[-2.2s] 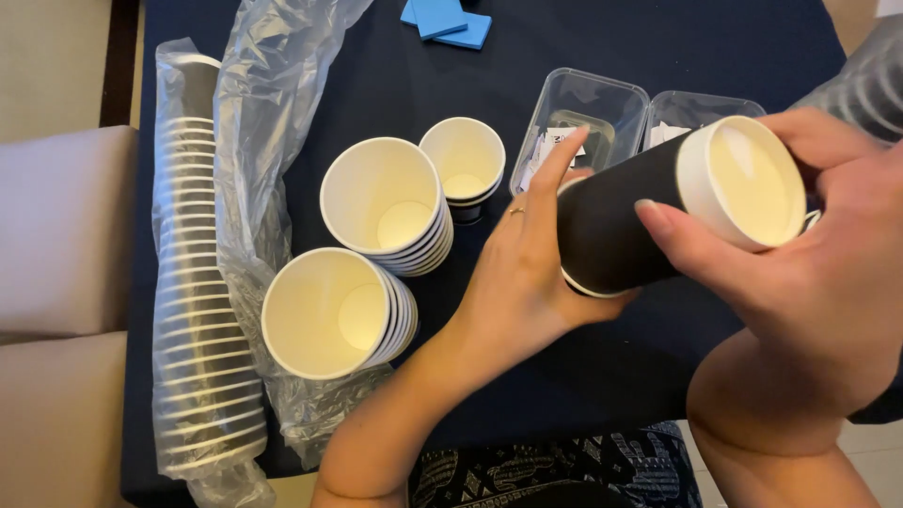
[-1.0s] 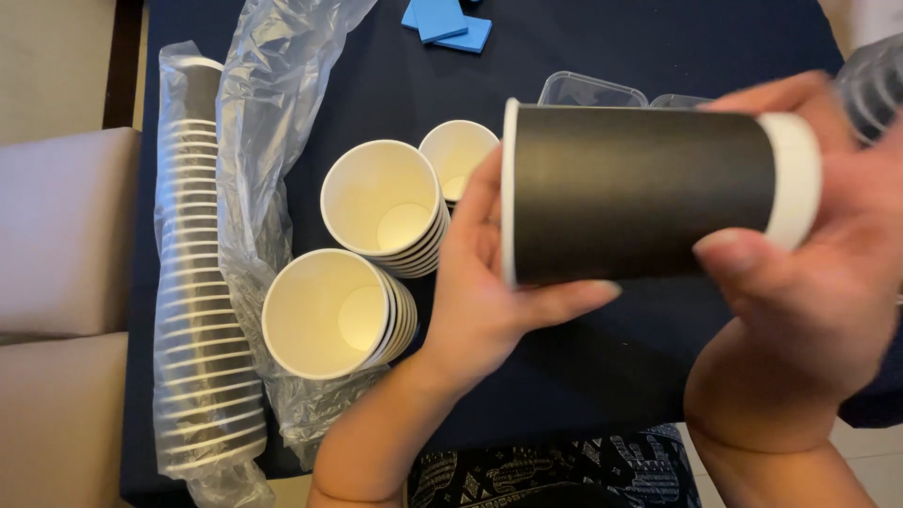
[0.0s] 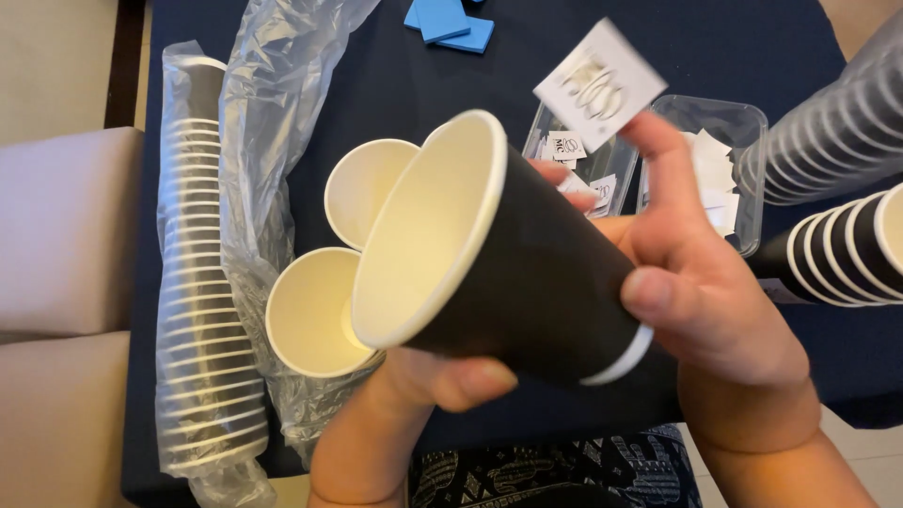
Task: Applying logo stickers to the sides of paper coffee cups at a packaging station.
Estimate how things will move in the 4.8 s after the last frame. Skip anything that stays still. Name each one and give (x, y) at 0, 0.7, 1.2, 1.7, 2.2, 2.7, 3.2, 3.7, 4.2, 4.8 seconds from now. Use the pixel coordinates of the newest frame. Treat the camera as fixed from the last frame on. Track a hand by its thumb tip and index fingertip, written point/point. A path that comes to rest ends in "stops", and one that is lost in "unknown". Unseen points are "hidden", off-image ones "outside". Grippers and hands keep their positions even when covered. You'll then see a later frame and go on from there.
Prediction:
black paper coffee cup: (501, 261) (543, 204) (581, 215) (582, 220) (594, 232) (610, 236) (600, 235) (588, 233) (587, 248) (381, 161)
white MC Coffee logo sticker: (600, 83) (747, 216) (652, 269) (612, 284) (599, 279) (621, 270) (607, 267) (591, 266) (583, 280) hidden
left hand: (503, 333)/(489, 163) (497, 247)/(496, 161) (524, 236)/(499, 141) (567, 229)/(529, 129) (553, 254)/(542, 138) (591, 276)/(555, 147) (584, 256)/(538, 150) (527, 252)/(514, 150) (544, 332)/(519, 141) (450, 193)/(314, 172)
right hand: (626, 277)/(612, 113) (795, 230)/(770, 182) (662, 263)/(676, 262) (618, 289)/(642, 273) (613, 271)/(631, 261) (607, 248)/(653, 251) (610, 242)/(733, 175) (605, 239)/(737, 196) (604, 318)/(765, 186) (620, 136)/(639, 131)

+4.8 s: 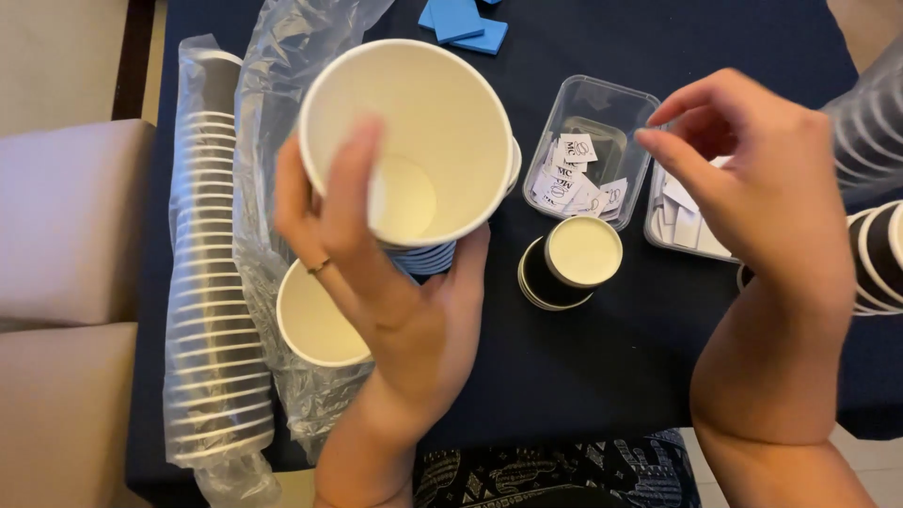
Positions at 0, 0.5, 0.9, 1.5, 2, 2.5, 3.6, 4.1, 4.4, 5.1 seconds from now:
black paper coffee cup: (406, 152) (417, 153) (416, 154) (564, 125) (504, 120) (481, 148) stops
white MC Coffee logo sticker: hidden hidden hidden hidden (590, 148) (627, 95) (592, 194) stops
left hand: (471, 187)/(349, 158) (456, 194)/(385, 130) (462, 192)/(366, 133) (573, 149)/(527, 94) (543, 141)/(471, 85) (607, 172)/(571, 94) (615, 251)/(589, 205) stops
right hand: (638, 137)/(657, 132) (571, 177)/(576, 152) (575, 163)/(583, 176) (611, 153)/(616, 159) (609, 155)/(611, 135) (631, 95)/(641, 104) (650, 231)/(655, 225) (656, 235)/(658, 230) stops

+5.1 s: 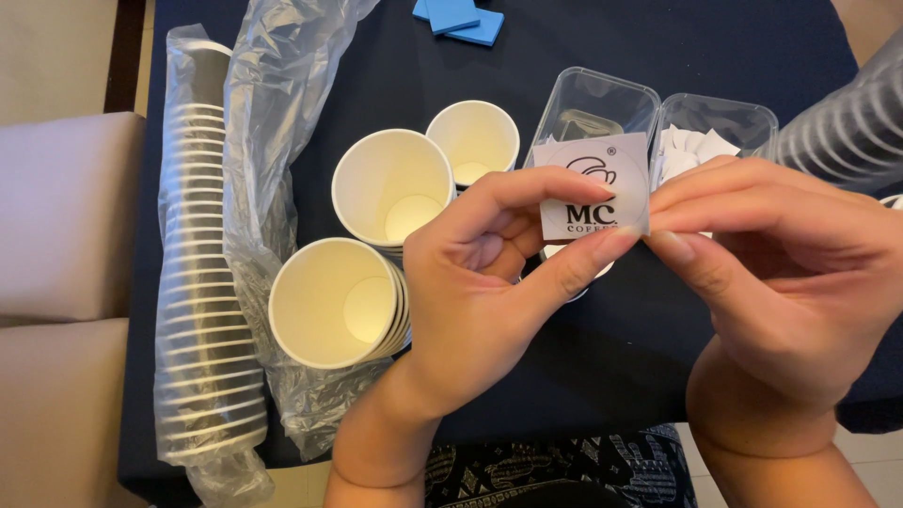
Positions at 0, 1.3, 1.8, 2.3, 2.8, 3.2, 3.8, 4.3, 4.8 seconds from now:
black paper coffee cup: (576, 268) (576, 268) (576, 268) (576, 268) (576, 268) (576, 268) (577, 235) (725, 230) (783, 230)
short stack of black paper cups: (573, 292) (573, 292) (573, 292) (573, 292) (573, 292) (553, 281) (532, 269) (588, 274) (646, 280)
white MC Coffee logo sticker: (594, 185) (608, 178) (613, 186) (610, 171) (620, 152) (644, 116) (613, 33) hidden hidden
white sticker backing paper: hidden hidden (641, 226) (680, 158) hidden hidden hidden hidden hidden
left hand: (617, 247)/(593, 195) (632, 241)/(615, 190) (602, 213)/(600, 214) (550, 192)/(556, 184) (623, 215)/(610, 195) (628, 225)/(619, 200) (652, 285)/(559, 193) (654, 317)/(680, 145) (679, 309)/(690, 156)
right hand: (657, 225)/(661, 225) (663, 222)/(674, 224) (690, 239)/(697, 230) (736, 158)/(722, 167) (732, 110)/(667, 143) (642, 142)/(675, 108) (571, 248)/(625, 113) (724, 204)/(744, 140) (795, 204)/(797, 131)

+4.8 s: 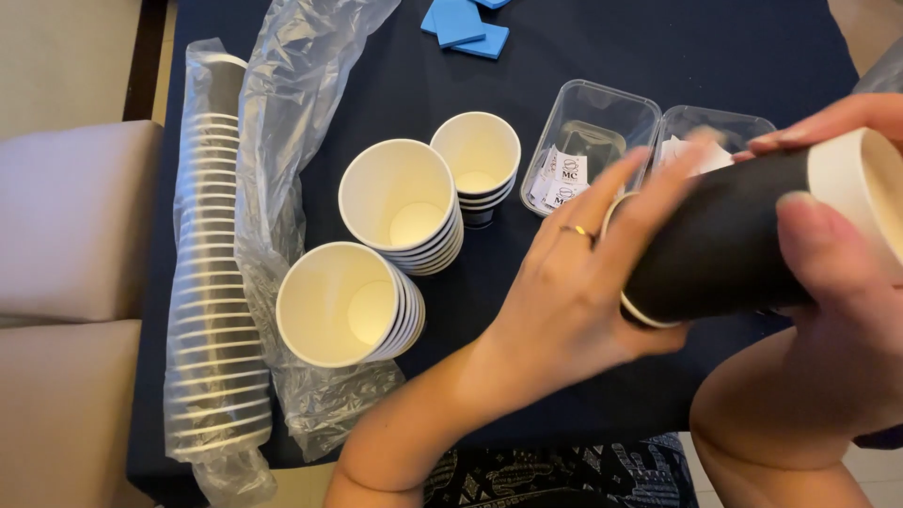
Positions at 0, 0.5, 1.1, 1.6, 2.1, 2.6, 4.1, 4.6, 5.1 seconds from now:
black paper coffee cup: (762, 230) (738, 242) (645, 198) (702, 175) (543, 194) (391, 234) (617, 227) (625, 229) (637, 239)
short stack of black paper cups: (642, 282) (626, 293) (493, 377) (493, 377) (493, 377) (477, 398) hidden hidden hidden
white MC Coffee logo sticker: hidden hidden (696, 17) (859, 16) hidden hidden (690, 284) (658, 270) (649, 273)
left hand: (677, 312)/(682, 163) (665, 337)/(672, 193) (639, 286)/(609, 162) (665, 327)/(541, 98) (522, 232)/(512, 138) (306, 290)/(411, 163) (605, 277)/(579, 147) (609, 294)/(560, 141) (631, 290)/(591, 151)
right hand: (783, 208)/(787, 139) (719, 245)/(724, 167) (596, 184)/(712, 30) (873, 68)/(805, 48) (736, 185)/(720, 156) (519, 335)/(553, 255) (750, 275)/(744, 264) (680, 247)/(699, 257) (685, 247)/(728, 233)

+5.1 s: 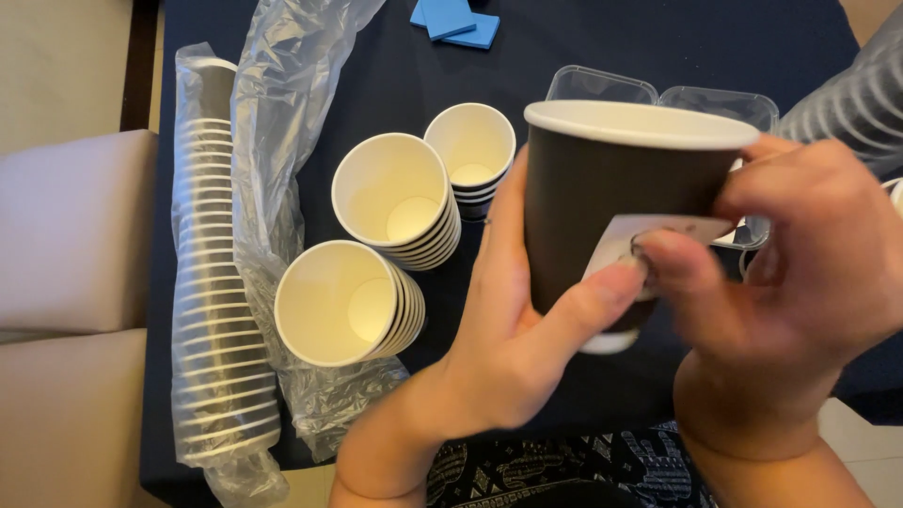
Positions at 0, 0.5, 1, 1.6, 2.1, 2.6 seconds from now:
black paper coffee cup: (628, 219) (596, 206) (609, 211) (616, 183) (458, 83) (464, 139)
white MC Coffee logo sticker: (643, 254) (587, 277) (608, 277) (586, 284) hidden hidden
left hand: (623, 272)/(580, 132) (573, 277)/(527, 129) (521, 246)/(507, 123) (525, 271)/(525, 102) (233, 387)/(253, 312) (279, 372)/(281, 329)
right hand: (680, 227)/(725, 210) (651, 280)/(703, 263) (709, 220)/(718, 267) (627, 268)/(699, 55) (436, 134)/outside (490, 147)/(500, 48)

